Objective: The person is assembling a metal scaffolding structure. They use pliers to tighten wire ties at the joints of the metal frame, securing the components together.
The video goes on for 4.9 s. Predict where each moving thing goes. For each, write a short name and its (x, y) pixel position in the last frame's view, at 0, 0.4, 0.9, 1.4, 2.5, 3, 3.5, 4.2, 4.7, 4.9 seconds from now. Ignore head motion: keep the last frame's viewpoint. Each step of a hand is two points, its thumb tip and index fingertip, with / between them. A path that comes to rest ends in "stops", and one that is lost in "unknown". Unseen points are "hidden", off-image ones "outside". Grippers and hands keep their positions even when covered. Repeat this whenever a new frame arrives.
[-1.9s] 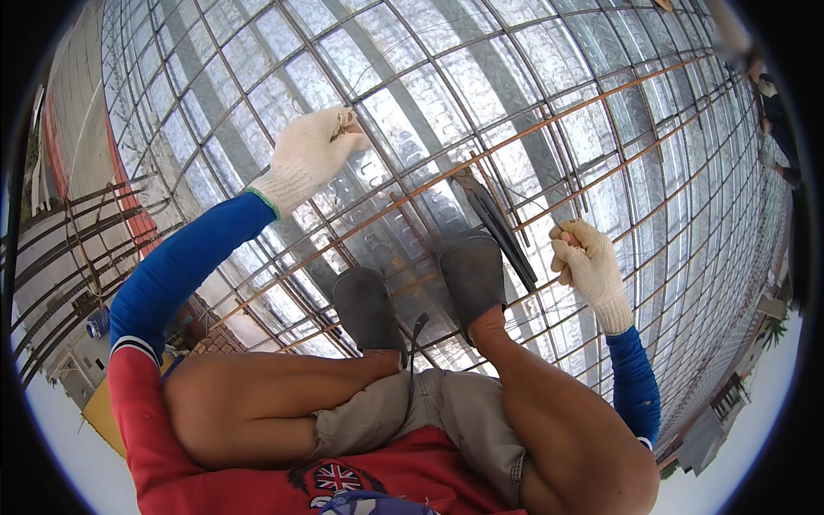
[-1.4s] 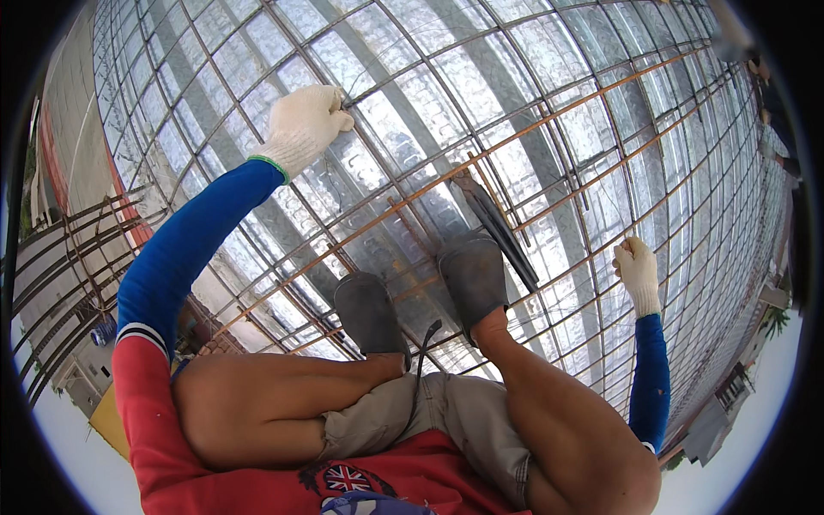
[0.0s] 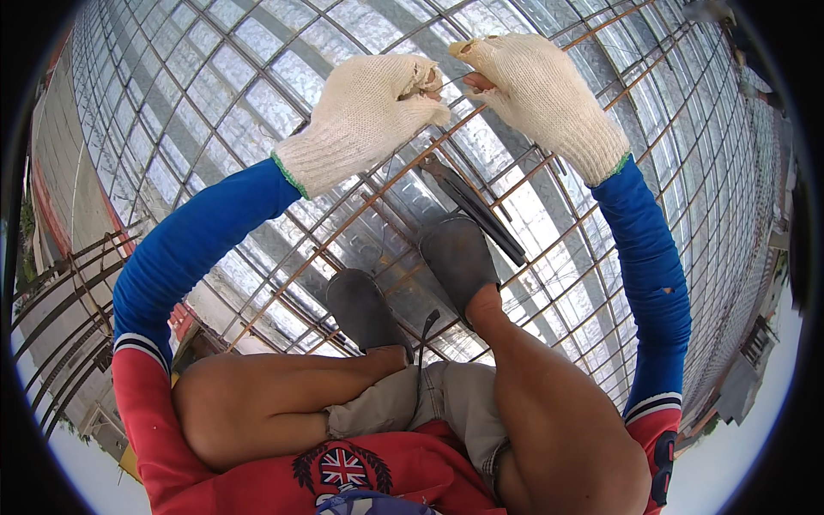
thin metal tie wire: (451, 81) (480, 128) (506, 99) (480, 72) (488, 65) (483, 75) (487, 84) (478, 94) (474, 62) (494, 82)
left hand: (441, 114)/(422, 97) (408, 160)/(394, 164) (441, 147)/(432, 154) (456, 157)/(451, 161) (487, 140)/(482, 152) (508, 135)/(498, 155) (531, 153)/(521, 193) (450, 182)/(438, 193) (443, 181)/(446, 167) (437, 218)/(445, 208)
right hand: (477, 85)/(465, 56) (565, 140)/(553, 113) (561, 120)/(549, 113) (549, 75)/(531, 66) (543, 58)/(526, 46) (537, 57)/(519, 48) (530, 52)/(510, 46) (541, 110)/(524, 111) (567, 97)/(545, 95) (567, 108)/(546, 102)

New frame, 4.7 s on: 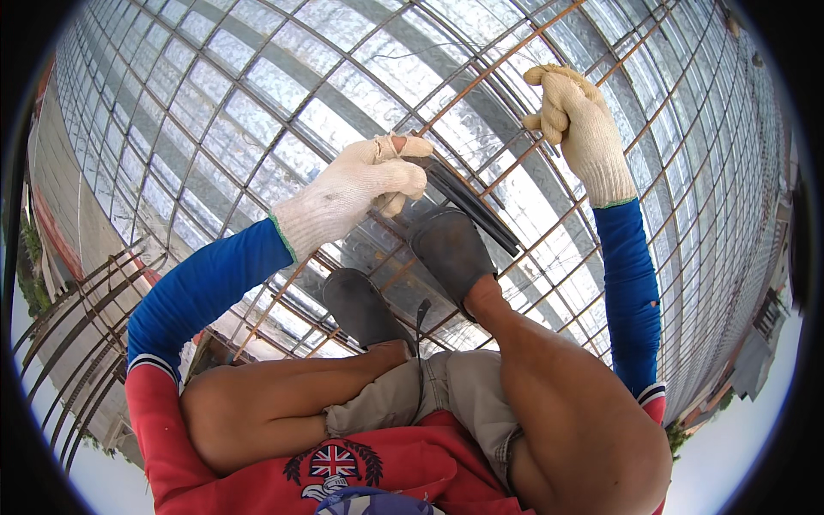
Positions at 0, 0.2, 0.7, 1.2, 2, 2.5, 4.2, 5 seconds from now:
thin metal tie wire: (444, 49) (469, 67) (481, 157) (500, 132) (540, 120) (543, 126) (524, 201) (521, 172)
left hand: (421, 178)/(427, 160) (421, 215)/(431, 202) (391, 268)/(395, 252) (404, 177)/(410, 130) (518, 153)/(516, 151) (515, 143)/(521, 146) (507, 211)/(506, 196) (472, 178)/(476, 168)
right hand: (550, 76)/(527, 75) (550, 87)/(529, 82) (545, 114)/(526, 122) (575, 146)/(571, 129) (573, 109)/(573, 95) (576, 112)/(565, 97) (551, 220)/(545, 202) (546, 183)/(541, 172)

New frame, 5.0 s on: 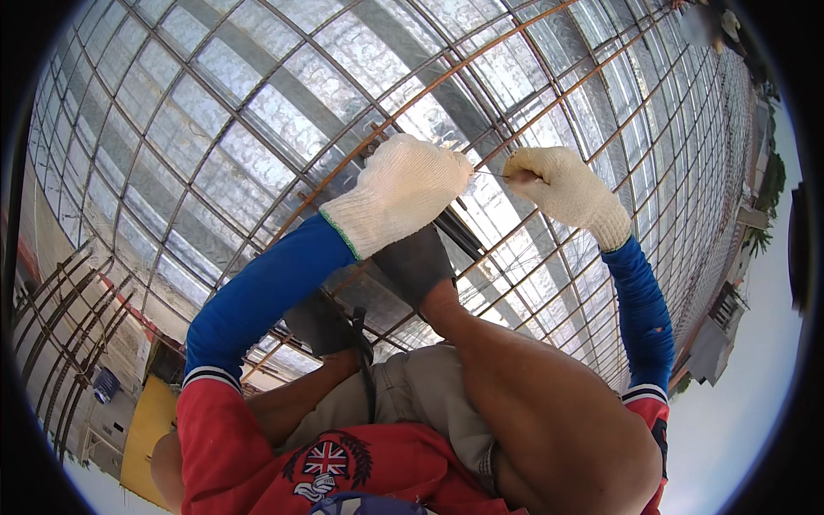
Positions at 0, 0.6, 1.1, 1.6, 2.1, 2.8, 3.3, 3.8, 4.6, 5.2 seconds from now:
thin metal tie wire: (489, 174) (466, 159) (498, 109) (498, 107) (499, 81) (484, 80) (469, 69) (463, 60) (499, 66) (509, 65)
left hand: (436, 178)/(441, 168) (422, 177)/(427, 170) (453, 115)/(437, 99) (435, 70)/(424, 71) (441, 62)/(432, 49) (441, 72)/(435, 52) (441, 66)/(433, 49) (447, 58)/(438, 54) (475, 75)/(448, 50) (409, 87)/(396, 80)
right hand: (516, 187)/(511, 175) (491, 171)/(481, 156) (551, 138)/(544, 119) (532, 105)/(531, 95) (520, 87)/(517, 85) (503, 84)/(498, 86) (488, 79)/(487, 83) (484, 77)/(486, 68) (524, 76)/(528, 71) (597, 76)/(603, 75)

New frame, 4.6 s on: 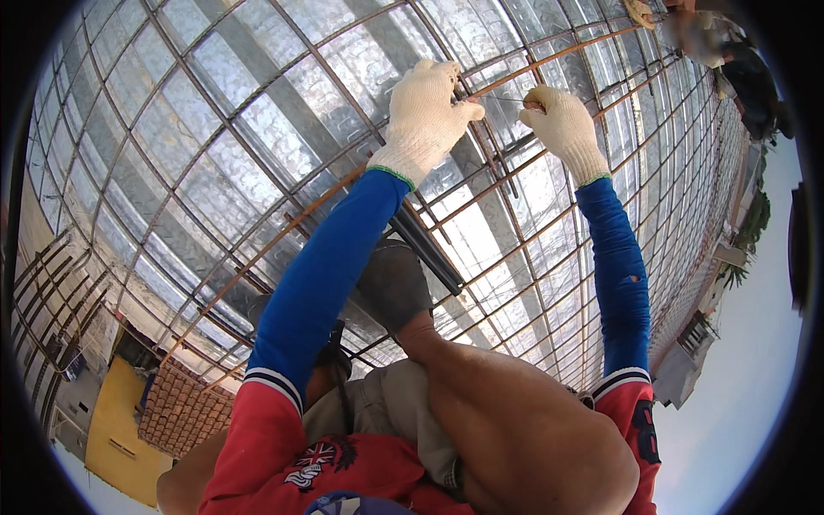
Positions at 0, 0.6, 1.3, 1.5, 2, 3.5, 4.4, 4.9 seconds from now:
thin metal tie wire: (502, 99) (514, 102) (474, 99) (477, 110) (483, 102) (521, 116) (520, 113) (481, 122)
left hand: (477, 107)/(452, 76) (409, 116)/(395, 106) (470, 115)/(470, 123) (471, 118)/(470, 128) (453, 116)/(450, 113) (498, 187)/(508, 191) (473, 169)/(504, 173) (468, 173)/(485, 178)
right hand: (525, 112)/(529, 105) (598, 119)/(604, 118) (496, 142)/(491, 103) (501, 164)/(496, 122) (533, 122)/(517, 110) (588, 41)/(570, 20) (584, 42)/(569, 31) (529, 89)/(513, 77)

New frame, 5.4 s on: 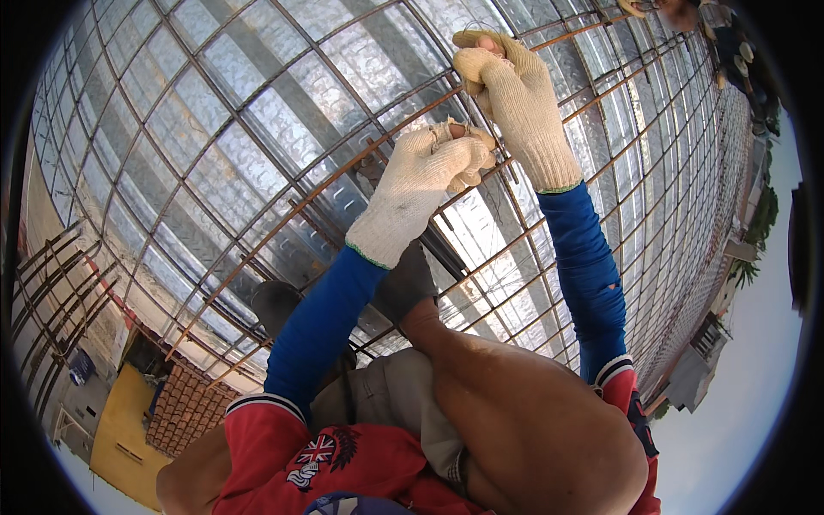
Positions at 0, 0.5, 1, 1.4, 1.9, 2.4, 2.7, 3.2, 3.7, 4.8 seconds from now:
thin metal tie wire: (461, 84) (465, 84) (465, 93) (474, 103) (476, 113) (488, 135) (497, 147) (477, 157) (451, 199) (399, 213)
left hand: (476, 141)/(487, 148) (477, 154)/(492, 163) (487, 156)/(490, 174) (483, 164)/(491, 180) (471, 185)/(476, 198) (463, 223)/(466, 230) (475, 234)/(476, 243) (487, 234)/(481, 234) (452, 213)/(437, 192) (396, 231)/(392, 238)
right hand: (464, 58)/(458, 58) (486, 26)/(479, 38) (493, 18)/(487, 33) (487, 20)/(484, 39) (506, 30)/(503, 52) (522, 43)/(528, 62) (542, 46)/(547, 78) (487, 104)/(492, 75) (460, 222)/(459, 199) (440, 243)/(427, 221)

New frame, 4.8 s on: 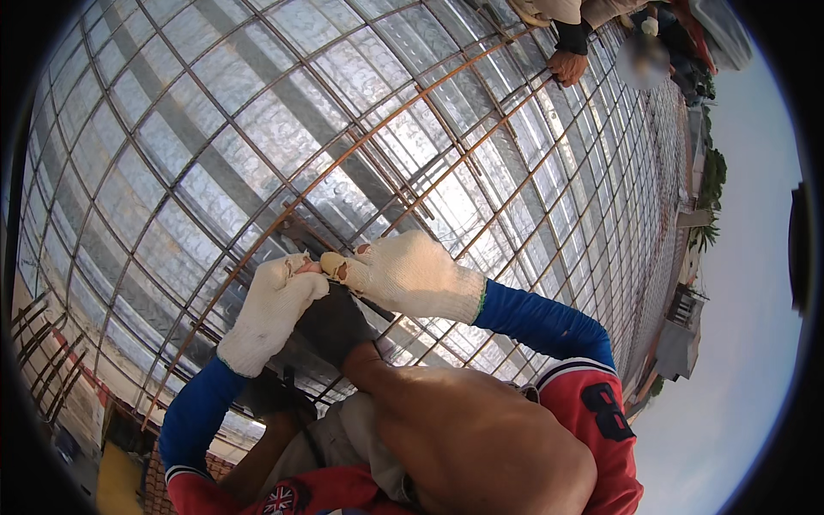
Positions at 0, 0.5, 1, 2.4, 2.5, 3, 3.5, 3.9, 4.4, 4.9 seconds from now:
thin metal tie wire: (321, 268) (350, 313) (353, 259) (373, 139) (374, 139) (393, 177) (387, 171) (375, 142) (382, 138) (372, 140)
left hand: (320, 284)/(317, 292) (329, 323)/(318, 319) (322, 274)/(318, 262) (355, 149)/(348, 126) (353, 145)/(347, 122) (386, 191)/(373, 184) (384, 176)/(364, 174) (349, 145)/(337, 135) (350, 144)/(342, 128) (357, 144)/(347, 127)
right hand: (363, 290)/(348, 271) (370, 320)/(362, 315) (379, 276)/(368, 254) (394, 150)/(389, 136) (399, 149)/(397, 136) (412, 189)/(405, 172) (397, 189)/(401, 170) (397, 148)/(395, 147) (397, 150)/(406, 140) (392, 147)/(389, 142)

